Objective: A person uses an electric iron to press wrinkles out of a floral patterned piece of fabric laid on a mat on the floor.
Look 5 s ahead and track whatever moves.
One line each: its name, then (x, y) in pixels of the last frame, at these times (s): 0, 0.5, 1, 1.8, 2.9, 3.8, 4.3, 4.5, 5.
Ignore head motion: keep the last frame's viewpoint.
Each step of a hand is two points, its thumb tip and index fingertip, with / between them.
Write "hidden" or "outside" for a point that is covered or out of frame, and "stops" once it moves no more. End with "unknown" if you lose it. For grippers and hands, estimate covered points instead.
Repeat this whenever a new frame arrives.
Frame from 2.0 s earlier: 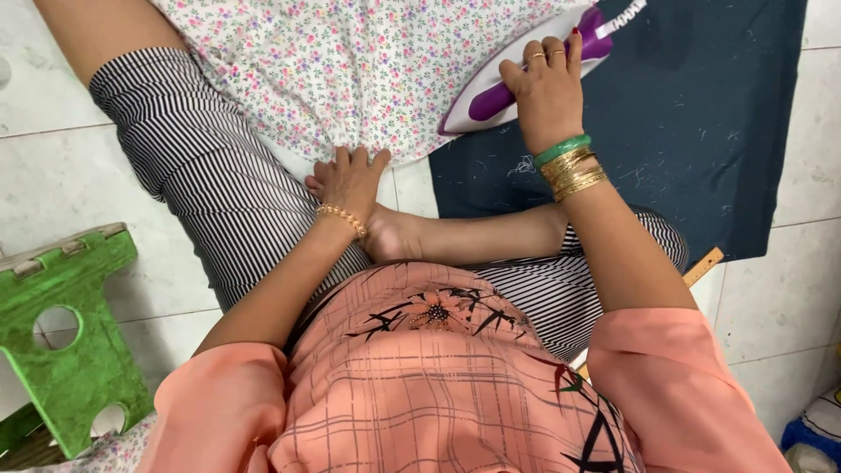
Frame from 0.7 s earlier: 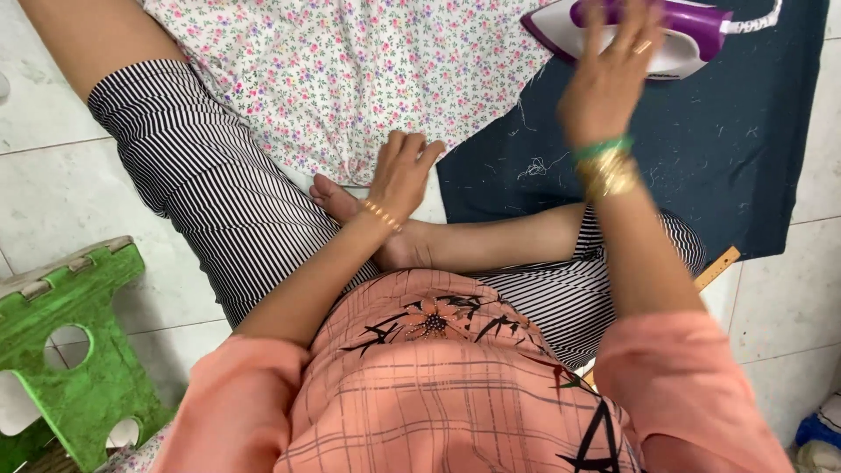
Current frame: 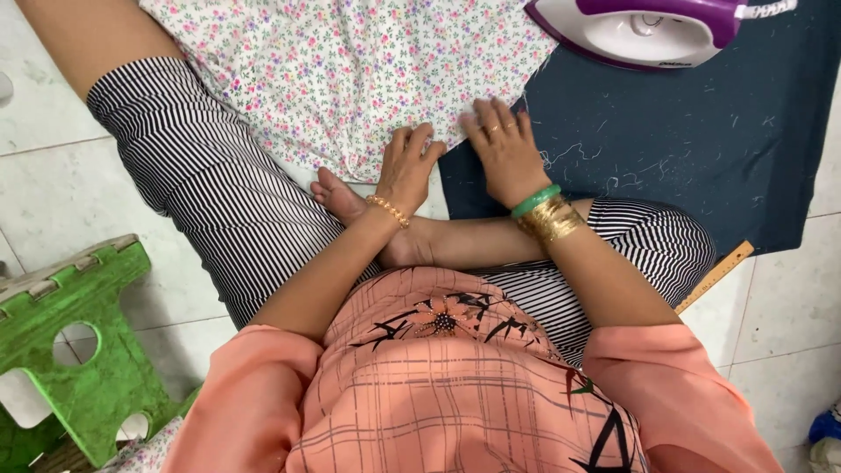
purple and white electric iron: (637, 26) (621, 28) (550, 65) (500, 104) outside outside stops
white floral fabric garment: (355, 76) (349, 67) (350, 75) (348, 73) (382, 38) (460, 66) outside outside outside
left hand: (428, 153)/(444, 148) (391, 187)/(405, 172) (372, 201)/(381, 184) (373, 206)/(381, 189) (394, 199)/(391, 189) (487, 242)/(499, 209) outside (243, 23)/(235, 7) (381, 118)/(386, 93)
right hand: (499, 162)/(463, 123) (618, 50)/outside (554, 74)/(539, 54) (490, 128)/(479, 108) (709, 56)/(717, 22) (601, 44)/(586, 52) unknown

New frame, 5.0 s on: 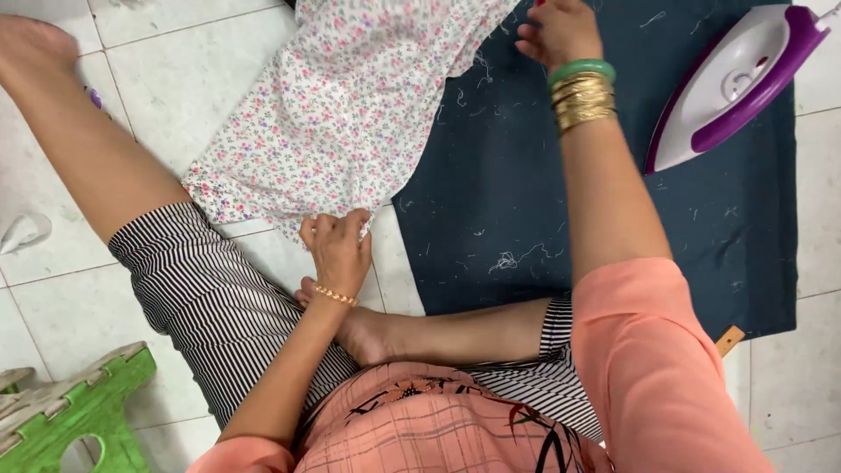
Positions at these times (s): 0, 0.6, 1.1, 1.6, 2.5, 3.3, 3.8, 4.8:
purple and white electric iron: (733, 89) (733, 89) (733, 89) (733, 89) (706, 127) (573, 122) (550, 37) outside
white floral fabric garment: (348, 118) (368, 99) (410, 113) (448, 131) (448, 176) (406, 183) (399, 163) (384, 133)
left hand: (364, 234)/(366, 216) (391, 251)/(387, 241) (401, 293)/(399, 275) (466, 301)/(474, 289) (442, 317)/(461, 315) (444, 321)/(461, 317) (449, 318)/(464, 318) (453, 313)/(461, 310)
right hand: (545, 8)/(537, 3) (575, 6)/(568, 1) (526, 33)/(542, 29) (644, 2)/outside (716, 111)/(710, 100) (590, 125)/(567, 104) (563, 3)/outside outside

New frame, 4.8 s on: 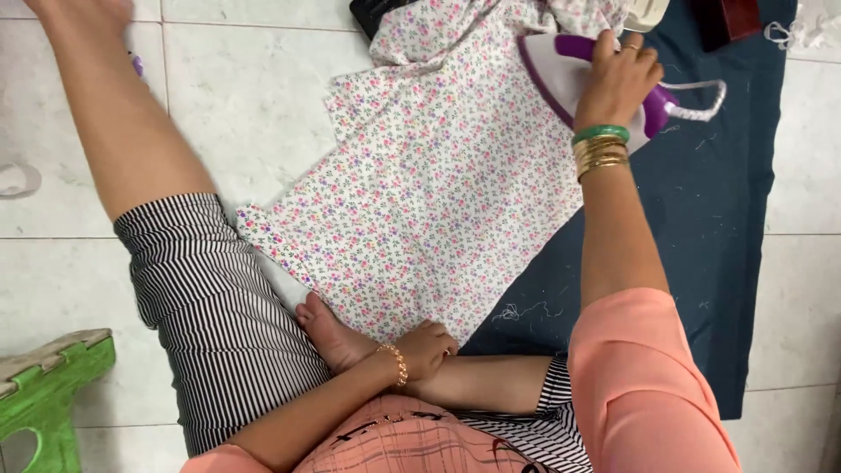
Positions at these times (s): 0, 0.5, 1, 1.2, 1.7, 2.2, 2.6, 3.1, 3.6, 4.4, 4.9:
purple and white electric iron: (591, 87) (611, 172) (613, 130) (600, 116) (512, 251) (536, 222) (549, 280) (534, 296) (560, 259) (694, 239) (704, 269)
white floral fabric garment: (434, 177) (441, 184) (435, 186) (437, 188) (431, 189) (419, 218) (432, 249) (432, 249) (432, 249) (432, 249) (441, 232)
left hand: (443, 354)/(450, 353) (446, 357)/(453, 355) (441, 354)/(451, 355) (440, 354)/(450, 357) (443, 357)/(453, 356) (426, 363)/(453, 362) (409, 376)/(445, 365) (413, 382)/(439, 368) (408, 383)/(439, 370) (406, 375)/(437, 360) (395, 190)/(388, 165)
right hand: (614, 48)/(606, 43) (630, 170)/(640, 144) (641, 125)/(639, 86) (624, 109)/(626, 78) (521, 240)/(507, 224) (550, 215)/(533, 196) (551, 283)/(536, 280) (538, 297)/(522, 292) (556, 257)/(547, 256) (720, 237)/(729, 212) (577, 259)/(584, 256)

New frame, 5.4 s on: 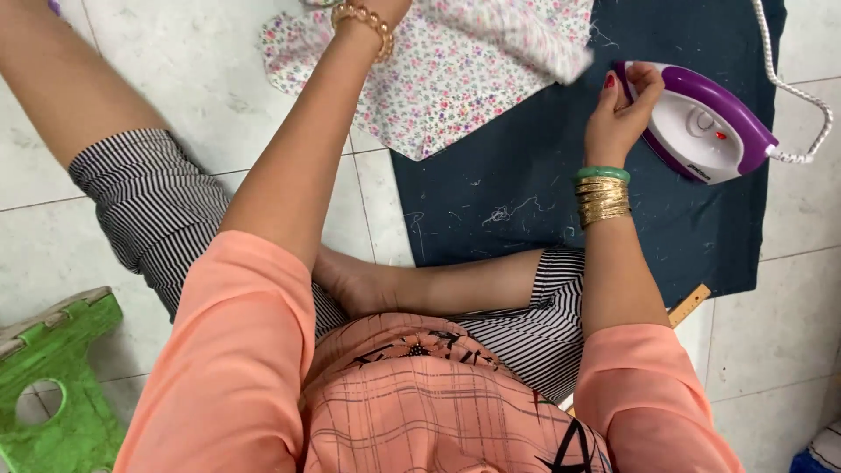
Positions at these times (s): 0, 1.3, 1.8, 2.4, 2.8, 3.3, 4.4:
purple and white electric iron: (696, 121) (570, 132) (491, 169) (513, 170) (519, 147) (515, 132) (515, 142)
white floral fabric garment: (440, 66) (428, 104) stops
left hand: (400, 23)/(398, 21) (160, 203)/(150, 178) (166, 200)/(151, 179) stops
right hand: (610, 82)/(631, 66) (599, 142)/(604, 110) (505, 166)/(501, 141) (526, 171)/(508, 162) (528, 156)/(513, 147) (526, 132)/(514, 131) (519, 141)/(517, 139)

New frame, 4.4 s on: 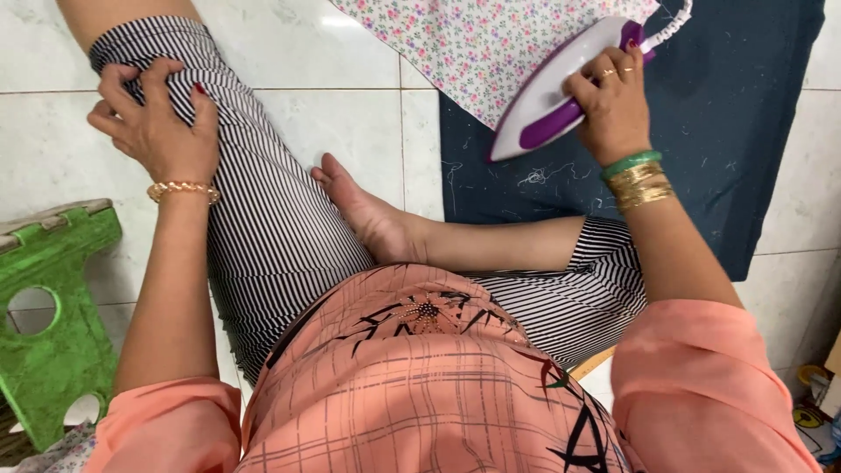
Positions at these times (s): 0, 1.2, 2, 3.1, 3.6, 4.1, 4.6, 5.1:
purple and white electric iron: (568, 89) (465, 69) (702, 93) (503, 108) (558, 102) (550, 108) (496, 95) (539, 107)
white floral fabric garment: (480, 46) (480, 46) (495, 40) (500, 37) (500, 37) (502, 51) (520, 45) (504, 51)
left hand: (192, 92)/(180, 70) (189, 96)/(174, 73) (492, 132)/(505, 110) (351, 81)/(335, 57) (347, 65)/(346, 58) (355, 77)/(350, 72) stops
right hand: (576, 86)/(575, 83) (478, 71)/(482, 36) (723, 106)/(753, 91) (518, 112)/(518, 86) (573, 109)/(575, 85) (571, 115)/(565, 93) (515, 104)/(504, 68) (559, 118)/(552, 86)

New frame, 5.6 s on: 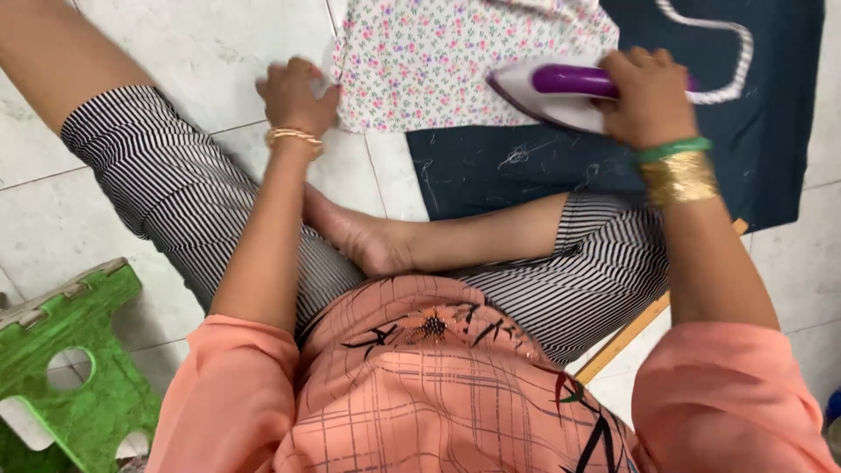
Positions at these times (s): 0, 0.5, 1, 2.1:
purple and white electric iron: (585, 92) (736, 97) (651, 86) (424, 86)
white floral fabric garment: (460, 55) (439, 47) (519, 12) outside
left hand: (339, 89)/(323, 81) (562, 9)/(562, 12) outside outside
right hand: (612, 104)/(609, 66) (784, 115)/(805, 74) (694, 103)/(685, 62) (446, 86)/(426, 70)

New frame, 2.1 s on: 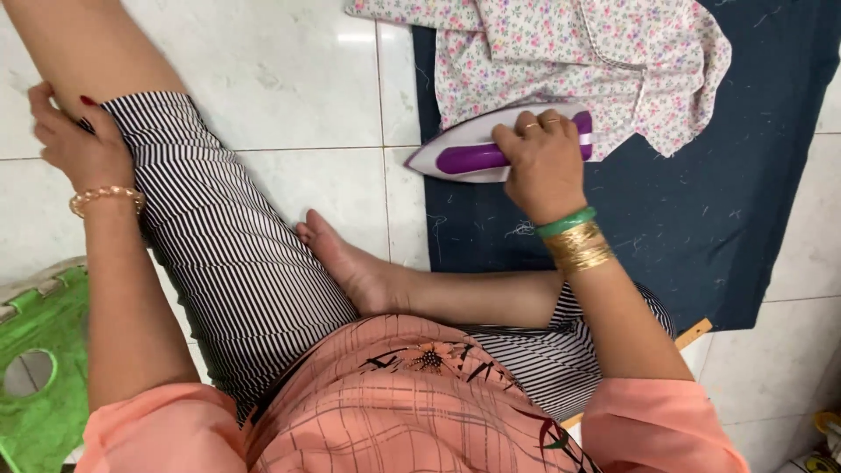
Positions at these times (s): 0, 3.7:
purple and white electric iron: (502, 146) (689, 104)
white floral fabric garment: (572, 63) (225, 218)
left hand: (89, 105)/(52, 84) (6, 222)/outside
right hand: (523, 150)/(509, 133) (682, 108)/(734, 100)

